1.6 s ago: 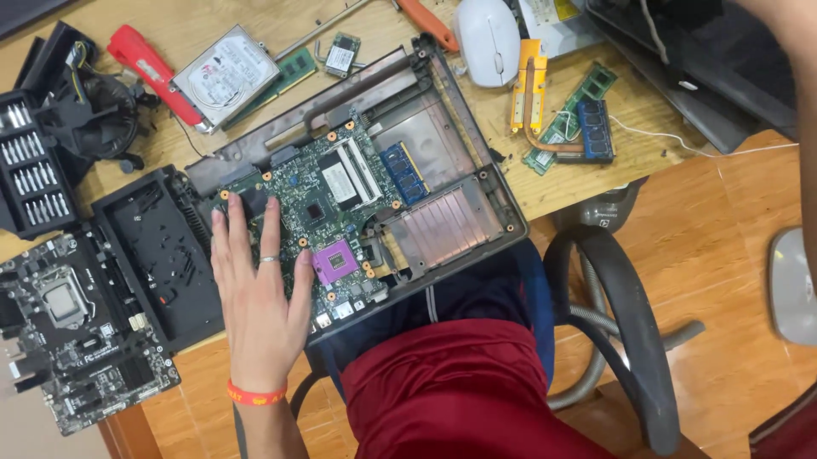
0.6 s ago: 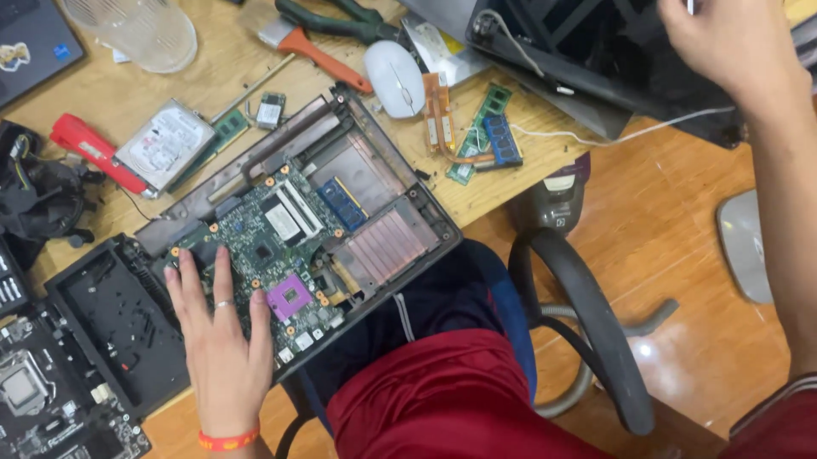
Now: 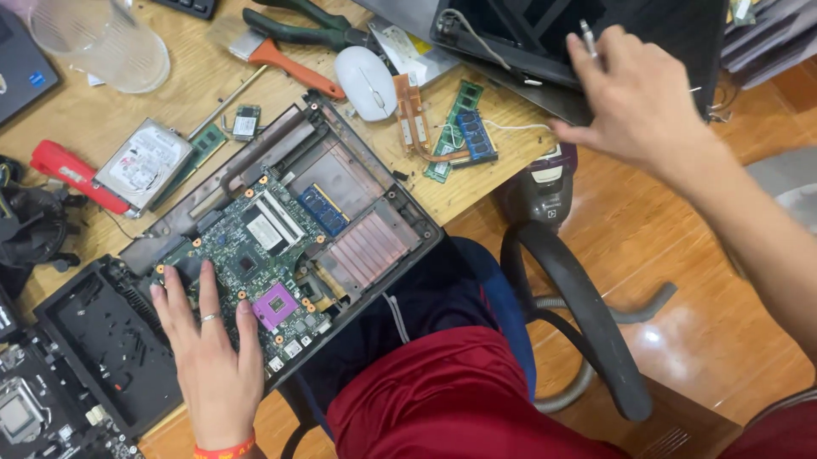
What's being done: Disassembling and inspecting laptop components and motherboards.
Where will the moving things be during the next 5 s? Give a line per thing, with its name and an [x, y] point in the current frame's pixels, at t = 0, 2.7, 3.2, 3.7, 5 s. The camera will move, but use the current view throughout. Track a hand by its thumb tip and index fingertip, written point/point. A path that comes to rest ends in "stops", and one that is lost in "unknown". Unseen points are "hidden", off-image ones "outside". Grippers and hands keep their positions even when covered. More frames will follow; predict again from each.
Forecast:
silver precision screwdriver: [590, 42] hidden hidden hidden [381, 159]
left hand: [246, 304]/[207, 264] [254, 306]/[214, 265] [254, 303]/[213, 263] [254, 303]/[214, 263] [260, 318]/[219, 281]

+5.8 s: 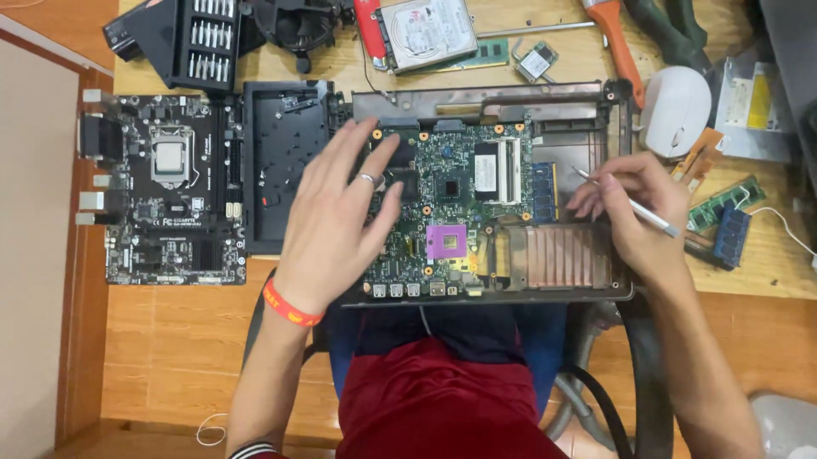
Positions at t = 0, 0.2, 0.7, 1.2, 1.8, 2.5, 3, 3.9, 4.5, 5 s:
silver precision screwdriver: [629, 205] [628, 203] [626, 217] [612, 213] [615, 213] [562, 167] [596, 163] [638, 140] [568, 140] [575, 177]
green desktop RAM stick with red label: [467, 55] [467, 55] [467, 55] [462, 48] [488, 13] [488, 108] [513, 135] [578, 102] [543, 102] [566, 127]
silver laptop hard drive: [428, 31] [428, 31] [439, 18] [447, 4] [431, 9] [413, 33] stops
left hand: [398, 190]/[392, 135] [388, 115]/[376, 43] [440, 52]/outside [457, 65]/[458, 18] [466, 8]/[462, 2] [466, 121]/[475, 110] [394, 151]/[400, 114] [433, 204]/[440, 133] [437, 210]/[442, 134] [438, 209]/[441, 136]
right hand: [605, 175]/[600, 174] [604, 175]/[597, 175] [598, 191]/[590, 186] [587, 186]/[581, 182] [588, 187]/[581, 183] [525, 168]/[525, 134] [550, 162]/[550, 143] [600, 141]/[609, 117] [530, 140]/[526, 121] [536, 193]/[537, 187]

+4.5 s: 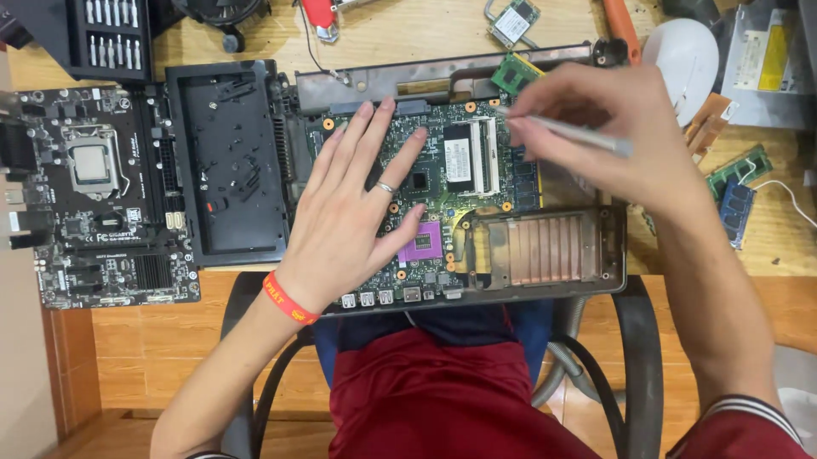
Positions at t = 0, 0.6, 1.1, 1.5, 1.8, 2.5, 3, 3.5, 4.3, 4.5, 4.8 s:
silver precision screwdriver: [566, 130] [571, 167] [545, 216] [526, 221] [515, 222] [511, 220] [511, 227] [534, 203] [511, 245] stops
green desktop RAM stick with red label: [536, 84] [562, 116] stops
black Gigabyte desktop motherboard: [102, 195] [102, 195] [102, 195] [102, 195] [102, 195] [102, 195] [102, 195] [102, 195] [102, 195] [157, 227] [142, 233]
left hand: [421, 210]/[423, 126] [422, 209]/[421, 128] [434, 255]/[429, 160] [426, 257]/[422, 173] [425, 259]/[422, 175] [426, 261]/[419, 176] [426, 262]/[418, 179] [423, 252]/[415, 178] [68, 268]/outside [93, 241]/[44, 238] [75, 252]/[39, 241]
right hand: [523, 130]/[518, 108] [529, 186]/[530, 179] [506, 218]/[505, 201] [490, 226]/[484, 206] [477, 229]/[473, 211] [473, 227]/[469, 209] [469, 229]/[468, 213] [496, 201]/[495, 200] [471, 232]/[462, 229] [473, 231]/[464, 228] [473, 234]/[457, 228]

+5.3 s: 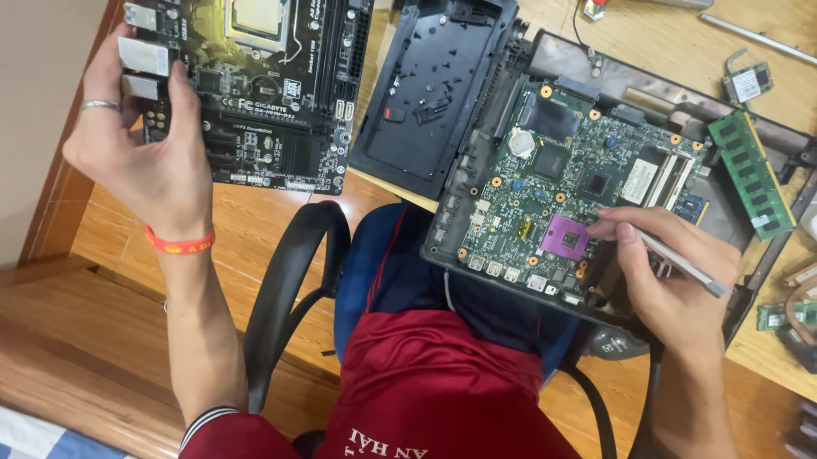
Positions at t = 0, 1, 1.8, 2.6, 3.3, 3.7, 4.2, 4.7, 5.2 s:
silver precision screwdriver: [666, 254] [763, 253] [728, 163] [666, 206] [614, 197] [642, 188] [571, 233] [598, 260] [634, 306]
black Gigabyte desktop motherboard: [249, 74] [565, 150] [583, 148] [568, 156] [571, 165] [569, 170] [551, 169] [555, 172] [565, 170]
left hand: [174, 66]/[130, 28] [467, 132]/[455, 74] [487, 134]/[487, 74] [486, 132]/[478, 87] [493, 134]/[489, 84] [452, 133]/[464, 97] [415, 232]/[401, 179] [422, 223]/[401, 167] [420, 218]/[405, 166]
right hand: [624, 221]/[610, 212] [718, 223]/[732, 207] [667, 136]/[683, 122] [619, 191]/[620, 189] [571, 200]/[581, 184] [606, 189]/[601, 166] [540, 243]/[534, 217] [562, 262]/[557, 239] [600, 300]/[602, 281]

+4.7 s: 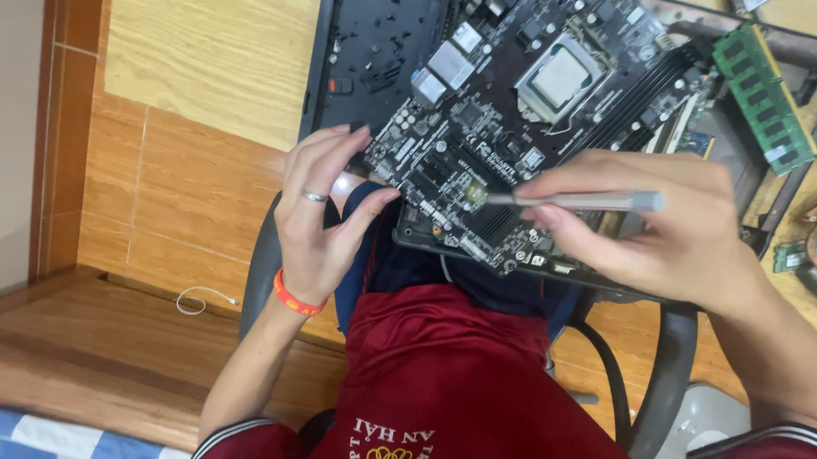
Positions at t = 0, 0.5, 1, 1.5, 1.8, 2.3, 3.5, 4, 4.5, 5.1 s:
silver precision screwdriver: [577, 200] [622, 244] [611, 250] [643, 256] [681, 275] [744, 266] [695, 177] [673, 143] stops
green desktop RAM stick with red label: [763, 98] [763, 98] [763, 98] [763, 98] [763, 98] [763, 98] [763, 98] [763, 98] [746, 83] hidden
black Gigabyte desktop motherboard: [526, 115] [539, 111] [495, 106] [517, 88] [525, 96] [504, 82] [526, 96] [520, 103] stops
left hand: [395, 191]/[360, 133] [393, 186]/[366, 132] [376, 174]/[362, 133] [445, 184]/[448, 148] [474, 181]/[489, 148] [493, 187]/[532, 120] [402, 174]/[415, 128] [395, 159]/[393, 96] [399, 158]/[397, 96] [413, 164]/[404, 96]
right hand: [540, 208]/[532, 184] [587, 243]/[587, 222] [595, 249]/[602, 233] [634, 256]/[646, 239] [675, 270]/[690, 251] [727, 257]/[747, 238] [680, 171]/[683, 148] [698, 167]/[715, 135] [748, 124]/[769, 80] [808, 158]/[797, 162]

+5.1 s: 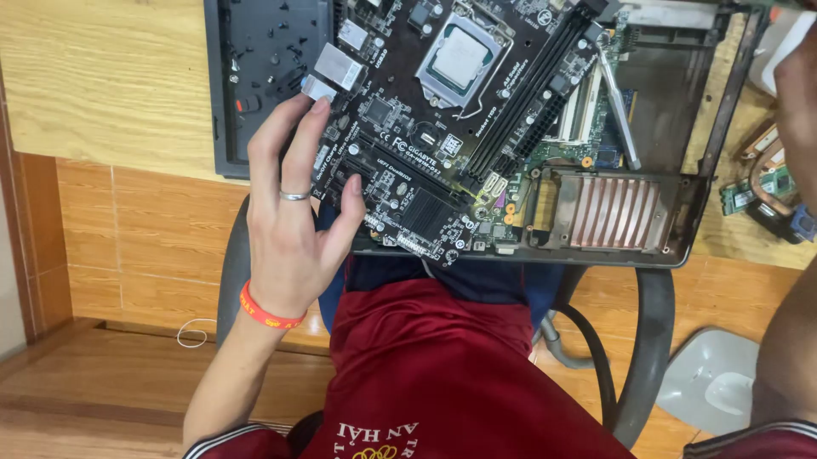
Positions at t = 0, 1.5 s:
right hand: [781, 88]/[771, 94] [593, 111]/[545, 82]

